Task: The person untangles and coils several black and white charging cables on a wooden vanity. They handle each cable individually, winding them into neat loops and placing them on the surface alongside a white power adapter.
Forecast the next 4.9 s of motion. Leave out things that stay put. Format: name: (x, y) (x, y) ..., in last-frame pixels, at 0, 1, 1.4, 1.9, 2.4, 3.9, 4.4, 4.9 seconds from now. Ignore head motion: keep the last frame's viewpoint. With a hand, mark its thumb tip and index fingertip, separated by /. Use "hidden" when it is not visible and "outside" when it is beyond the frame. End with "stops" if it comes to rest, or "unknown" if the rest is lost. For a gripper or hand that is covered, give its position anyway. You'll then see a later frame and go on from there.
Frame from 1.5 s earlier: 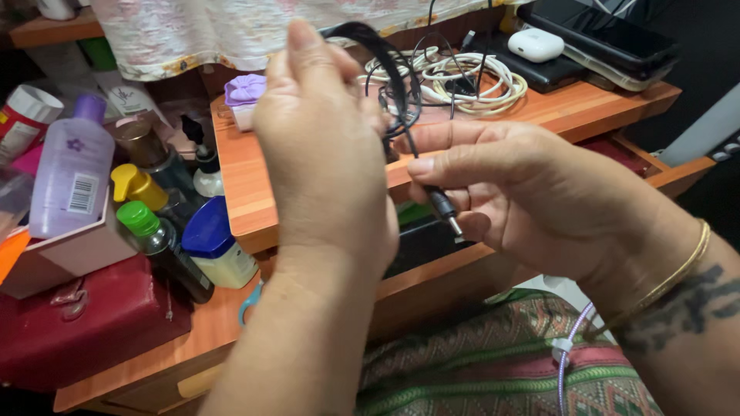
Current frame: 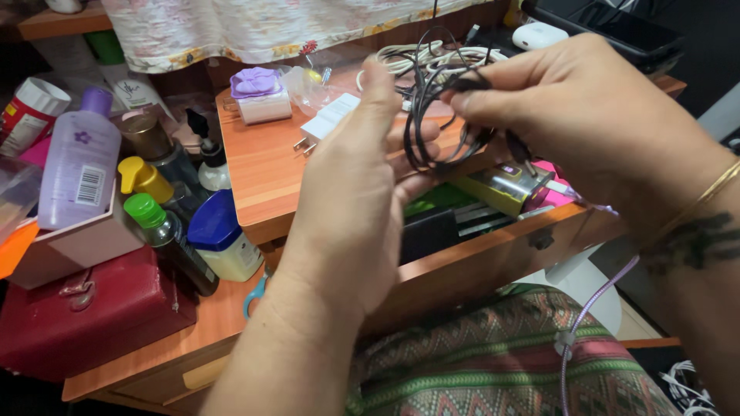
black cable with barrel plug: (449, 118) (437, 142) (395, 134) (376, 133) (391, 100) (343, 117) (189, 145) (243, 162)
left hand: (370, 69)/(429, 101) (378, 121)/(409, 162) (341, 134)/(378, 147) (329, 137)/(377, 137) (349, 81)/(375, 123) (268, 85)/(286, 91) (4, 116)/(98, 156) (92, 131)/(168, 189)
right hand: (456, 103)/(442, 112) (469, 94)/(457, 124) (502, 93)/(465, 107) (491, 83)/(460, 111) (421, 151)/(404, 140) (343, 140)/(331, 123) (253, 137)/(231, 148) (284, 93)/(264, 120)

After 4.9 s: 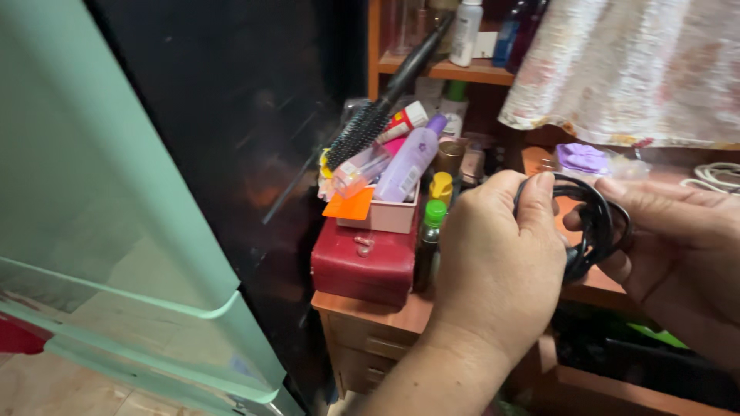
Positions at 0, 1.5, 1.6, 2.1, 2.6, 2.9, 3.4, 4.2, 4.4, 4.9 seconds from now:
black cable with barrel plug: (587, 222) outside outside (611, 198) (619, 207) (632, 214) stops
white power adapter: (692, 223) (692, 223) (692, 223) (663, 228) (648, 219) (663, 230) stops
left hand: (546, 171)/(550, 219) outside outside (547, 178)/(542, 194) (567, 180)/(544, 189) (540, 156)/(518, 167) outside (683, 149)/(707, 171) (675, 163)/(690, 185) outside
right hand: (624, 181)/(582, 191) outside outside (605, 256)/(595, 216) (608, 236)/(619, 209) outside outside outside outside outside

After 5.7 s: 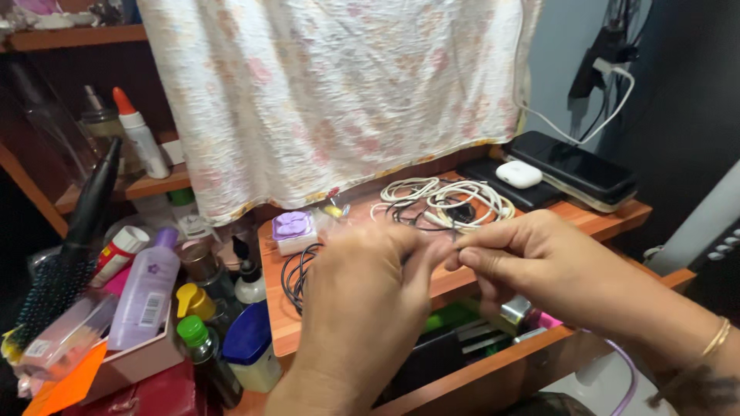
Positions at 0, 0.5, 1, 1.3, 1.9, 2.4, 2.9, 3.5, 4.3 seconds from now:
thin black USB cable: (453, 237) (451, 245) (385, 286) (408, 273) (424, 235) (405, 280) (440, 256) (438, 246) (461, 280)
left hand: (438, 249)/(431, 254) (456, 251)/(482, 287) (256, 154)/(308, 140) (368, 203)/(391, 191) (347, 187)/(415, 176) (390, 217)/(410, 223) (426, 252)/(443, 294) (396, 232)/(435, 256) (431, 245)/(457, 265)
right hand: (466, 255)/(457, 270) (454, 243)/(450, 249) (421, 337)/(435, 340) (453, 294)/(442, 298) (441, 250)/(426, 240) (432, 302)/(429, 292) (454, 254)/(453, 287) (453, 235)/(443, 256) (458, 249)/(437, 255)

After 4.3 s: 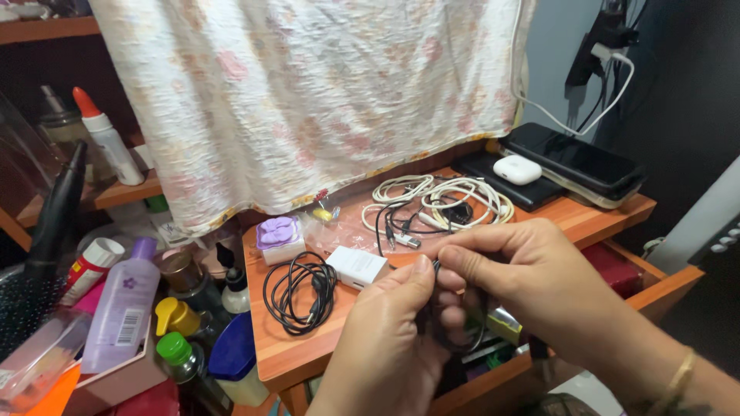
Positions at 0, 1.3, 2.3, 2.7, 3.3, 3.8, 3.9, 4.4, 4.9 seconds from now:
thin black USB cable: (457, 306) (468, 236) (465, 245) (458, 239) (460, 250) (454, 228) (455, 227) (459, 221) (455, 229)
left hand: (424, 257)/(452, 279) (437, 213)/(461, 217) (442, 215)/(451, 240) (439, 210)/(453, 229) (432, 213)/(446, 231) (423, 215)/(443, 229) (424, 211)/(447, 228) (432, 210)/(447, 227) (425, 198)/(440, 216)
right hand: (453, 262)/(430, 267) (467, 200)/(457, 203) (504, 202)/(492, 209) (475, 213)/(463, 213) (468, 309)/(474, 282) (494, 219)/(487, 223) (486, 218)/(482, 220) (487, 228)/(471, 221) (466, 258)/(462, 234)

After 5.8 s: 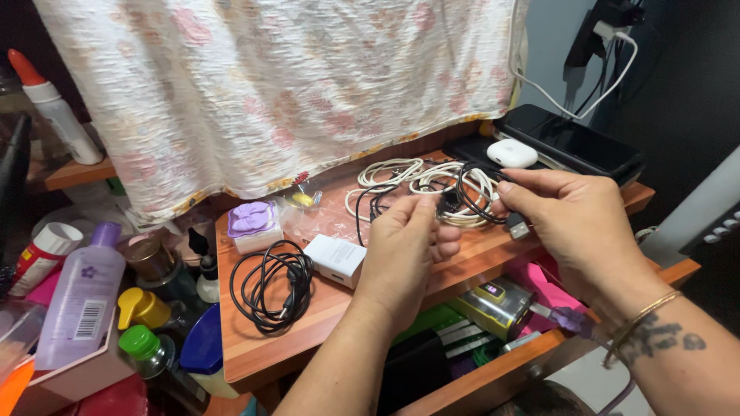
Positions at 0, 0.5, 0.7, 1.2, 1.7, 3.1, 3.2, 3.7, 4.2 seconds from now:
thin black USB cable: (483, 196) (461, 212) (463, 213) (483, 220) (291, 250) (283, 272) stops
white USB cable: (399, 174) (399, 174) (399, 174) (399, 174) (399, 174) (406, 179) (409, 177) (411, 176) (414, 160)
left hand: (430, 199)/(448, 208) (457, 206)/(457, 225) (463, 207)/(444, 227) (482, 219)/(474, 214) (263, 228)/(255, 233) (468, 242)/(451, 191) (454, 238)/(438, 194) (439, 239)/(445, 220) (438, 237)/(430, 215)
right hand: (503, 189)/(497, 177) (473, 200)/(470, 184) (479, 202)/(471, 184) (504, 206)/(495, 200) (313, 240)/(308, 230) (465, 210)/(474, 201) (485, 195)/(486, 200) (433, 144)/(432, 139) (427, 145)/(427, 145)

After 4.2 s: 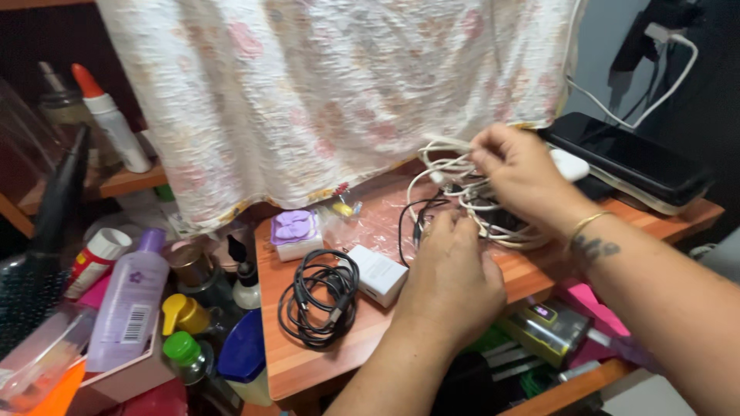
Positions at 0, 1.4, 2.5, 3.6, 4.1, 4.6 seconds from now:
white USB cable: (453, 171) (496, 178) (599, 125) (515, 251) (514, 251) (498, 250)
left hand: (484, 255)/(475, 231) (501, 234)/(479, 240) (514, 260)/(512, 244) (510, 229)/(505, 242) (507, 230)/(503, 240) (463, 212)/(476, 223)
right hand: (469, 157)/(469, 157) (513, 190)/(511, 178) (664, 94)/(647, 122) (536, 241)/(511, 232) (542, 230)/(515, 233) (541, 232)/(528, 247)

